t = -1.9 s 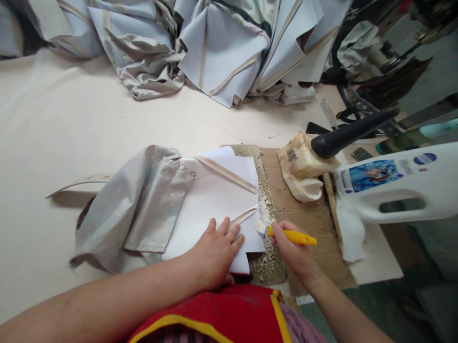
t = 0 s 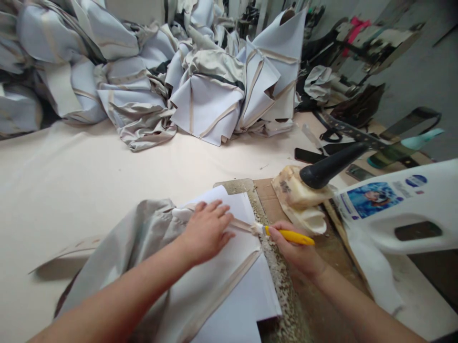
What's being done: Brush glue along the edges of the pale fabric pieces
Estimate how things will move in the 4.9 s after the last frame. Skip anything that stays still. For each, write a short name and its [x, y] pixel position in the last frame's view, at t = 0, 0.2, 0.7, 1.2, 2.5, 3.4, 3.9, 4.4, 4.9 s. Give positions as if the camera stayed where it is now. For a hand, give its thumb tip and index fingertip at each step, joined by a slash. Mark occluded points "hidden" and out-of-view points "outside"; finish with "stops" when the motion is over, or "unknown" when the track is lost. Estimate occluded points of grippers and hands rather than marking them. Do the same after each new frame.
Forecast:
yellow-handled glue brush: [283, 234] [276, 214] [257, 180] [341, 205] [265, 183] [274, 203] [275, 214] [284, 213] [288, 234]
pale and grey fabric piece with black strap: [188, 272] [189, 264] [190, 254] [165, 219] [190, 249] [193, 253] stops
left hand: [234, 236]/[234, 220] [225, 207]/[216, 193] [213, 199]/[212, 192] [162, 151]/[157, 154] [247, 232]/[247, 211] [246, 232]/[246, 212] [246, 231]/[246, 212] [246, 230]/[248, 214] [250, 246]/[254, 227]
right hand: [273, 230]/[274, 239] [263, 209]/[264, 218] [251, 175]/[251, 184] [326, 190]/[324, 201] [258, 179]/[256, 186] [265, 201]/[268, 209] [266, 210]/[271, 220] [271, 211]/[275, 220] [276, 231]/[282, 241]

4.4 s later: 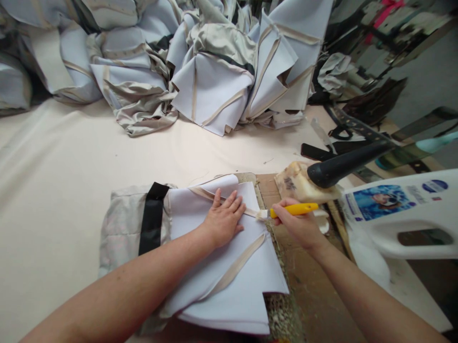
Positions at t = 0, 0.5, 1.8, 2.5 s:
yellow-handled glue brush: [287, 211] [289, 232] [299, 261] [309, 291]
left hand: [245, 225]/[247, 209] [248, 241]/[253, 222] [259, 290]/[263, 263] [258, 289]/[262, 265]
right hand: [273, 207]/[276, 217] [276, 228]/[282, 238] [286, 254]/[291, 268] [293, 275]/[295, 294]

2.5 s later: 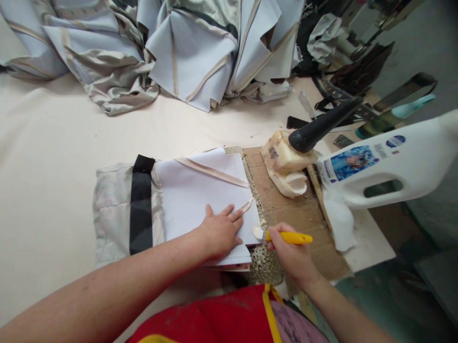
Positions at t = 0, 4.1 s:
yellow-handled glue brush: [283, 236] [252, 229]
left hand: [241, 240]/[246, 223] [131, 137]/[147, 143]
right hand: [270, 227]/[272, 240] [216, 266]/[234, 223]

